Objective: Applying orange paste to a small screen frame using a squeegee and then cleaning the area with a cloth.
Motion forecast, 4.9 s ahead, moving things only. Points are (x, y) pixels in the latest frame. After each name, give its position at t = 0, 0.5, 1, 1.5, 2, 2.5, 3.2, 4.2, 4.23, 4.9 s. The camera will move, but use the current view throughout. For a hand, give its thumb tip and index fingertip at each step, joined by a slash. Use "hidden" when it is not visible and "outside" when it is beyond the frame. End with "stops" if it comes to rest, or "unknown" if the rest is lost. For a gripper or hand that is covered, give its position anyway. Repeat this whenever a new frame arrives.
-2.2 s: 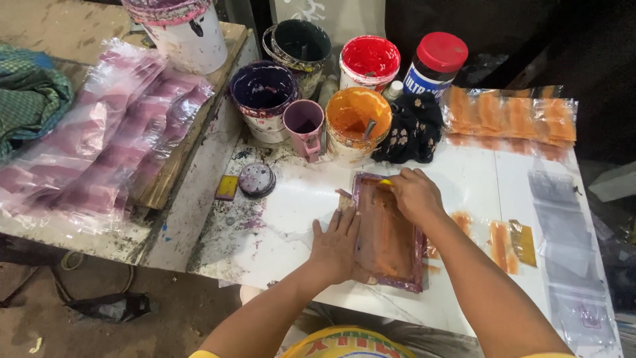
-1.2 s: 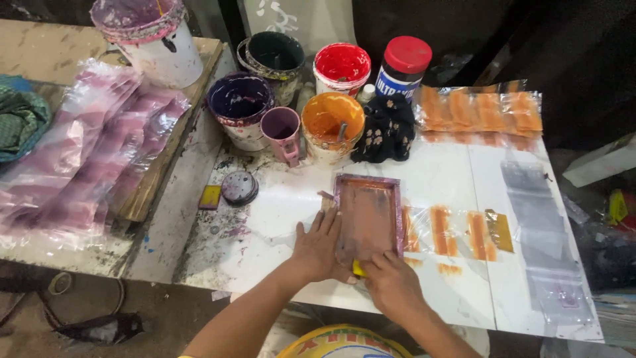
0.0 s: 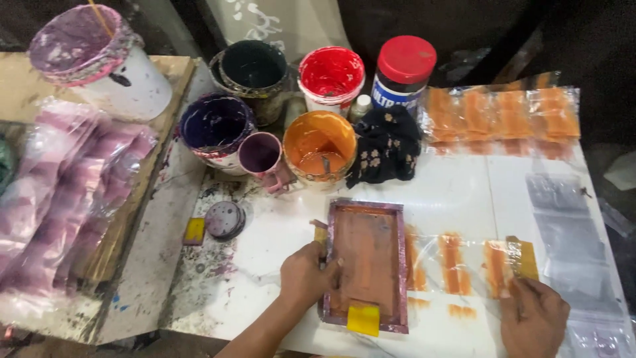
small yellow squeegee: (364, 318) (364, 318) (364, 318) (364, 318) (292, 332) (240, 316) (216, 318) stops
small purple-edged screen frame: (366, 266) (367, 267) (364, 265) (361, 266) (302, 272) (241, 261) (229, 263) (229, 254) stops
left hand: (338, 263)/(322, 264) (333, 259)/(324, 269) (331, 258)/(322, 266) (328, 257)/(320, 265) (268, 266)/(259, 274) (205, 260)/(197, 269) (194, 258)/(188, 260) (341, 250)/(331, 238) (342, 247)/(333, 235) (341, 235)/(340, 243)
right hand: (511, 293)/(515, 280) (511, 290)/(517, 281) (505, 292)/(514, 281) (506, 292)/(512, 282) (503, 290)/(512, 280) (516, 291)/(524, 277) (514, 290)/(524, 274) (518, 257)/(518, 241) (517, 256)/(517, 241) (514, 256)/(508, 241)

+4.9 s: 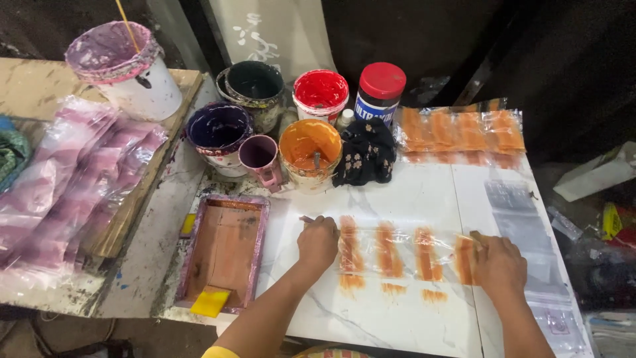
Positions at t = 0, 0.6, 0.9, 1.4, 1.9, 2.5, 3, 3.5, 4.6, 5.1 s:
clear plastic strip with orange stripes: (407, 253) (411, 254) (412, 255) (412, 253) (425, 240) (471, 168) (474, 129) (462, 123) (460, 129) (460, 129)
black floral cloth: (366, 153) (366, 153) (366, 153) (366, 153) (366, 153) (366, 153) (366, 153) (366, 153) (369, 155) (416, 224)
left hand: (328, 231)/(327, 238) (335, 232)/(335, 229) (334, 233)/(334, 235) (331, 231)/(334, 237) (344, 225)/(348, 223) (406, 148)/(405, 150) (411, 121)/(419, 122) (404, 117)/(406, 122) (344, 231)/(343, 219) (400, 243)/(394, 244)
right hand: (478, 248)/(473, 237) (503, 259)/(502, 254) (506, 263)/(505, 258) (502, 262)/(503, 261) (514, 244)/(511, 249) (546, 170)/(550, 169) (539, 137)/(530, 127) (523, 120)/(516, 115) (379, 159)/(381, 147) (459, 200)/(465, 200)

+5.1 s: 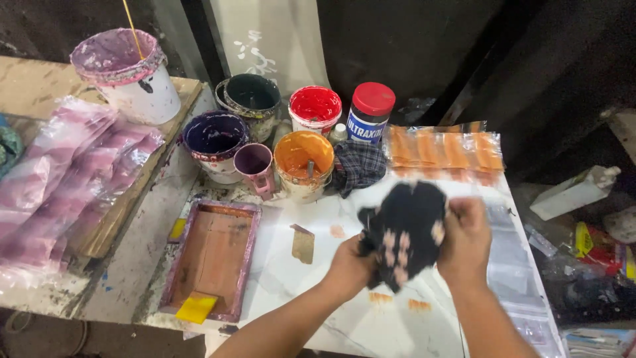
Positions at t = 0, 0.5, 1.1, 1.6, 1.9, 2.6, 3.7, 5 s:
black floral cloth: (402, 234) (359, 276) (371, 290) (365, 302) (383, 250) (413, 294) (368, 239) (347, 244)
left hand: (387, 252)/(381, 253) (333, 268)/(332, 272) (363, 315)/(361, 275) (362, 329)/(353, 284) (386, 275)/(372, 235) (418, 321)/(419, 280) (379, 297)/(363, 251) (370, 305)/(341, 257)
right hand: (442, 211)/(448, 212) (389, 294)/(387, 273) (419, 304)/(423, 280) outside/(391, 308) (394, 281)/(411, 250) (409, 344)/(432, 308) (357, 230)/(360, 207) (334, 237)/(335, 210)

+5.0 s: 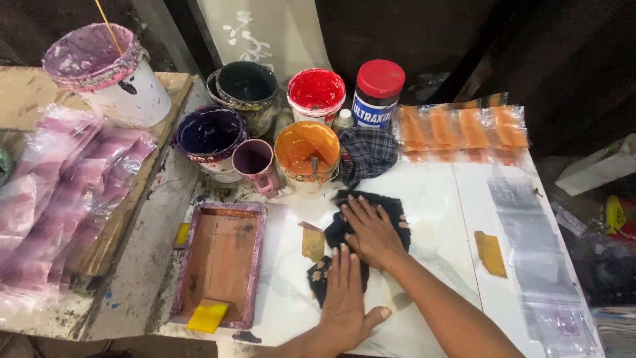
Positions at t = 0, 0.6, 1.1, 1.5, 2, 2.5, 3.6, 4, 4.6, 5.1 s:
black floral cloth: (359, 244) (364, 290) (425, 295) (403, 238) (396, 217) (458, 287) (352, 256) (367, 298) (394, 226) (412, 302)
left hand: (387, 308)/(354, 257) (369, 330)/(351, 282) (420, 321)/(414, 280) (398, 257)/(386, 224) (393, 235)/(381, 205) (456, 302)/(455, 265) (367, 309)/(345, 270) (366, 332)/(346, 282) (372, 240)/(363, 214) (396, 314)/(398, 280)
right hand: (345, 235)/(344, 205) (366, 290)/(375, 258) (425, 302)/(444, 273) (407, 241)/(424, 219) (402, 221)/(415, 200) (457, 294)/(476, 271) (351, 253)/(336, 227) (368, 313)/(373, 280) (417, 225)/(420, 208) (426, 323)/(420, 297)

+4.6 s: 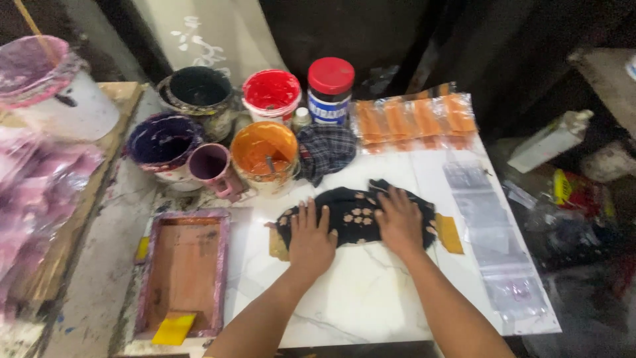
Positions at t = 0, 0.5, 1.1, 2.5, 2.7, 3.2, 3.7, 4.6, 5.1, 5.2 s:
black floral cloth: (356, 216) (377, 286) (364, 230) (370, 290) (376, 282) (345, 223) (349, 268) (393, 289) (330, 233) (331, 240)
left hand: (334, 232)/(325, 207) (360, 298)/(360, 266) (340, 240)/(324, 211) (338, 303)/(322, 262) (346, 290)/(329, 251) (339, 252)/(319, 221) (337, 297)/(335, 254) (318, 280)/(308, 261) stops
right hand: (378, 213)/(379, 196) (392, 304)/(386, 281) (382, 230)/(393, 208) (386, 297)/(402, 266) (390, 290)/(408, 261) (340, 224)/(340, 196) (335, 273)/(343, 246) (370, 282)/(367, 255) (297, 230)/(302, 207) (303, 241)/(301, 215)

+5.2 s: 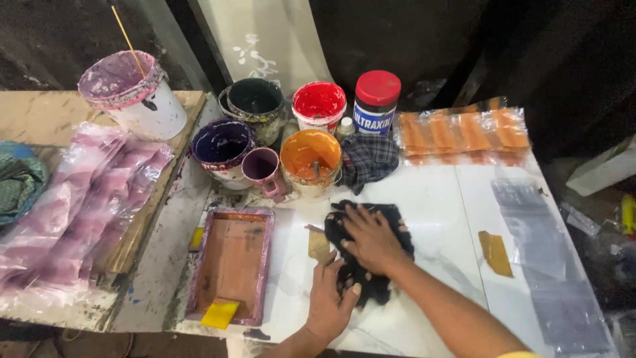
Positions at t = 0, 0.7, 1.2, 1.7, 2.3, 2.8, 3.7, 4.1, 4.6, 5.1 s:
black floral cloth: (370, 247) (421, 225) (446, 312) (454, 262) (381, 291) (438, 274) (410, 252) (415, 206) (396, 258) (420, 309)
left hand: (357, 285)/(343, 261) (368, 291)/(347, 254) (363, 294)/(342, 253) (368, 291)/(349, 253) (377, 302)/(355, 257) (380, 311)/(366, 265) (399, 264)/(383, 231) (409, 229)/(398, 204) (383, 278)/(372, 243) (399, 320)/(385, 274)
right hand: (343, 244)/(342, 219) (396, 211)/(404, 192) (418, 304)/(421, 274) (430, 242)/(441, 224) (349, 307)/(339, 263) (423, 258)/(439, 236) (417, 268)/(427, 242) (415, 213)/(419, 193) (402, 277)/(410, 247) (431, 338)/(446, 302)

